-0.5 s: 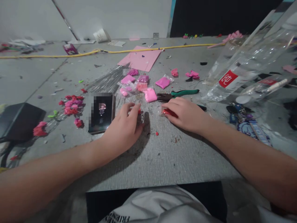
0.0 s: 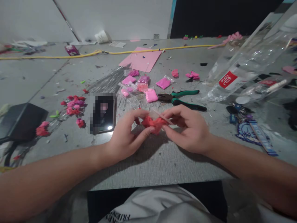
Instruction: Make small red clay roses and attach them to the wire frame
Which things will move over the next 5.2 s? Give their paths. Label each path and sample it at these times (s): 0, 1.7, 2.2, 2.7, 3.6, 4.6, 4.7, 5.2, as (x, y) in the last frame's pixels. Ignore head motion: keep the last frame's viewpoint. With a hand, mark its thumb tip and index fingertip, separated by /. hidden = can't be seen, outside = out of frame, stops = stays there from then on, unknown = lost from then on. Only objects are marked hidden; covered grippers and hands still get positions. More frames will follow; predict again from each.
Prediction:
clear bag of red clay: (154, 123) (154, 129) (150, 127) (148, 129) (145, 123) (162, 113) (162, 115) (157, 111)
lump of red clay: hidden hidden hidden hidden (175, 98) (167, 123) (166, 129) (173, 121)
left hand: (151, 130)/(150, 115) (154, 140)/(147, 146) (152, 136)/(150, 115) (153, 133)/(150, 123) (151, 131)/(147, 118) (150, 131)/(165, 105) (151, 132)/(169, 109) (157, 118)/(157, 109)
right hand: (164, 127)/(162, 121) (166, 133)/(164, 136) (168, 127)/(164, 131) (161, 136)/(157, 134) (179, 95)/(180, 92) (161, 132)/(159, 123) (161, 133)/(161, 131) (174, 113)/(175, 116)

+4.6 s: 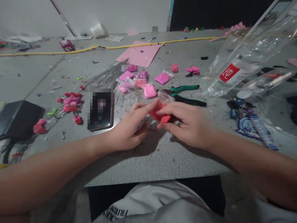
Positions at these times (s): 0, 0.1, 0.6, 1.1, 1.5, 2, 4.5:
clear bag of red clay: (159, 108) (159, 110) (154, 106) (158, 123) (161, 128) (161, 136) (162, 103)
lump of red clay: (165, 118) (164, 125) (171, 117) (179, 109) (181, 114) (184, 122) hidden
left hand: (148, 127)/(163, 100) (150, 128)/(166, 104) (155, 114)/(155, 105) (158, 117)/(157, 111) (159, 124)/(159, 124) (155, 126)/(158, 131) (155, 124)/(153, 121)
right hand: (159, 127)/(156, 119) (159, 128)/(159, 127) (172, 108)/(173, 112) (166, 113)/(169, 115) (164, 121)/(168, 125) (164, 128)/(173, 135) unknown

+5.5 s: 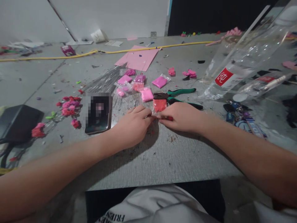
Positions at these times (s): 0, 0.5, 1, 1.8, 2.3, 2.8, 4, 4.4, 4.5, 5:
clear bag of red clay: (160, 107) (162, 107) (162, 111) (159, 122) (159, 123) (169, 128) (160, 124) (166, 116) (162, 111) (161, 110)
left hand: (148, 125)/(153, 119) (151, 126)/(155, 119) (153, 126)/(157, 119) (151, 121)/(157, 119) (145, 118)/(149, 119) (156, 127)/(156, 127) (147, 122)/(149, 125) (140, 113)/(139, 106) (99, 103)/(90, 94) (99, 121)/(91, 112)

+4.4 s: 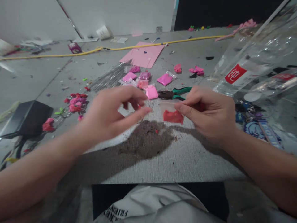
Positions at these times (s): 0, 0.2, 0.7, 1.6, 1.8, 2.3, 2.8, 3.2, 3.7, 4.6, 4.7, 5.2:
clear bag of red clay: (172, 115) (167, 109) (166, 108) (163, 106) stops
lump of red clay: hidden hidden hidden (173, 106) (173, 105) (175, 102) (176, 100) (177, 101) (178, 104) (174, 108) (173, 108) (165, 107)
smartphone: (103, 111) (103, 111) (103, 111) (103, 111) (103, 111) (103, 111) (103, 111) (103, 111) (108, 124) stops
left hand: (145, 110)/(144, 103) (104, 100)/(96, 91) (104, 117)/(96, 108) unknown
right hand: (176, 104)/(182, 113) (169, 111)/(169, 110) (166, 118)/(166, 113) (167, 110)/(164, 107) (168, 110)/(165, 110) (169, 109)/(164, 109) (171, 101)/(169, 99) (167, 108)/(167, 109) (169, 104)/(170, 108) (169, 99)/(173, 110) (168, 100)/(172, 111) (165, 108)/(163, 110)

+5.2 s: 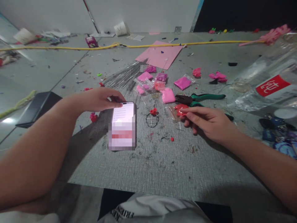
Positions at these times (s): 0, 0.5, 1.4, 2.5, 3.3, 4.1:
lump of red clay: (184, 113) (186, 118) (187, 119) (196, 110) (180, 134) (196, 120)
left hand: (123, 105)/(125, 103) (122, 109)/(125, 103) (129, 118)/(126, 102) (172, 145)/(174, 145) (182, 139)/(182, 140) (135, 153)/(144, 144)
right hand: (185, 115)/(180, 115) (180, 123)/(179, 116) (179, 125)/(181, 118) (192, 113)/(186, 110) (185, 141)/(171, 133) (192, 126)/(183, 110)

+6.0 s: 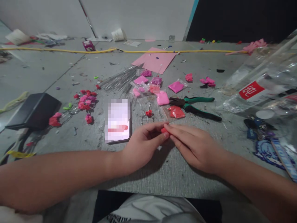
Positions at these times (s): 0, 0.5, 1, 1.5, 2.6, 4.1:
lump of red clay: (164, 130) (169, 132) (165, 134) (170, 133) (164, 136) hidden
left hand: (172, 134)/(173, 128) (173, 134)/(173, 135) (170, 136)/(171, 129) (172, 134)/(173, 125) (171, 136)/(167, 138) (148, 147)/(147, 146)
right hand: (175, 139)/(162, 128) (179, 135)/(170, 132) (173, 141)/(163, 136) (177, 137)/(171, 139) (180, 118)/(182, 123) (171, 130)/(166, 133)

